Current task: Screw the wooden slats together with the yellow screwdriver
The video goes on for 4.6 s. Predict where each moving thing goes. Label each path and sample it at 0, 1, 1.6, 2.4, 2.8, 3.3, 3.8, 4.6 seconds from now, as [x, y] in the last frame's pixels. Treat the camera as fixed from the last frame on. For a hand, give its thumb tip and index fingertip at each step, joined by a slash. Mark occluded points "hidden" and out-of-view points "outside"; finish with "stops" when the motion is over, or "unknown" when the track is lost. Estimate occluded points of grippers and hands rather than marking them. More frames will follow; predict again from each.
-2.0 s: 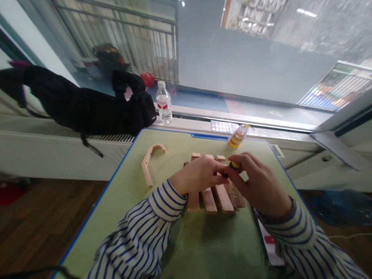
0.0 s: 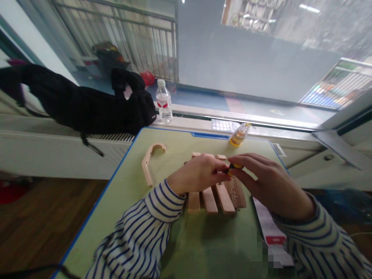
left hand: [230, 178]/[227, 180] [235, 178]/[232, 178] [233, 178]/[233, 178] [235, 181]/[231, 178] [234, 179]/[233, 178] [233, 179]/[232, 178] [235, 178]/[235, 175] [222, 160]/[223, 155]
right hand: [235, 172]/[226, 163] [234, 176]/[230, 163] [234, 174]/[229, 167] [233, 173]/[230, 164] [242, 177]/[229, 165] [240, 176]/[233, 171] [242, 174]/[234, 170] [240, 172]/[230, 162]

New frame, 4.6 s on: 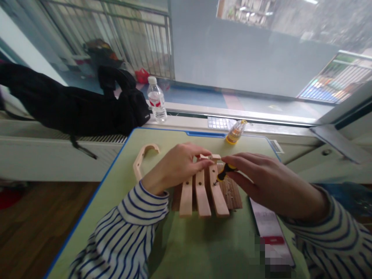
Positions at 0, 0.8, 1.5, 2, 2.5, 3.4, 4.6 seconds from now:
left hand: [213, 163]/[215, 157] [215, 156]/[218, 153] [221, 211]/[224, 203] [216, 204]/[223, 201] [216, 210]/[218, 194] [229, 176]/[227, 174] [227, 179]/[227, 171]
right hand: [231, 176]/[221, 165] [235, 171]/[220, 158] [238, 172]/[224, 157] [236, 171]/[223, 155] [237, 173]/[224, 160] [231, 174]/[226, 172] [236, 175]/[231, 178]

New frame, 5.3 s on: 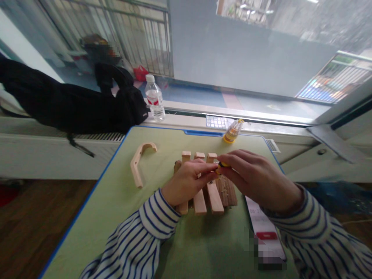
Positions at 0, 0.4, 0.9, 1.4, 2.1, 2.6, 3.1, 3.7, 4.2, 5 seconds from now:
left hand: [218, 175]/[222, 170] [220, 178]/[221, 170] [219, 177]/[221, 171] [218, 176]/[222, 174] [219, 181]/[219, 178] [219, 179]/[220, 177] [219, 178]/[219, 180] [219, 179]/[220, 177] [217, 180]/[220, 178] [220, 184]/[222, 176]
right hand: [224, 172]/[222, 171] [221, 176]/[215, 164] [224, 174]/[223, 175] [221, 171]/[218, 164] [224, 175]/[212, 167] [223, 172]/[220, 173] [223, 170]/[221, 164] [219, 179]/[214, 157] [223, 172]/[216, 167] [223, 174]/[222, 165]

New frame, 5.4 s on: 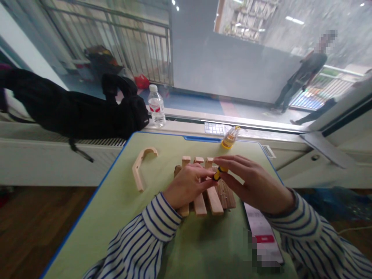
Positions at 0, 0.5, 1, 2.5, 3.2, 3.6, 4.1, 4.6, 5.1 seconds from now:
left hand: [217, 183]/[218, 182] [217, 183]/[218, 182] [216, 181]/[221, 180] [216, 181]/[222, 180] [218, 182]/[220, 182] [217, 181]/[221, 182] [218, 183]/[224, 175] [222, 179]/[222, 178] [222, 180]/[219, 179]
right hand: [225, 178]/[213, 164] [220, 176]/[214, 169] [220, 176]/[218, 167] [220, 174]/[218, 165] [225, 178]/[215, 162] [223, 176]/[217, 168] [221, 175]/[219, 166] [226, 179]/[222, 169] [225, 177]/[222, 172]

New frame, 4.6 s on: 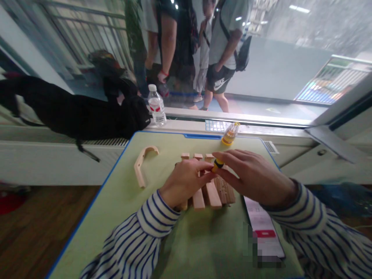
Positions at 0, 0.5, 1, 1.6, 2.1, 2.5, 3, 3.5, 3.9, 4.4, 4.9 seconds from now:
left hand: [217, 174]/[218, 173] [217, 175]/[215, 174] [216, 173]/[218, 175] [218, 176]/[215, 175] [216, 175]/[220, 174] [218, 175]/[222, 174] [214, 182]/[220, 175] [214, 171]/[213, 173] [215, 169]/[214, 173] [215, 173]/[215, 174] [215, 173]/[217, 175]

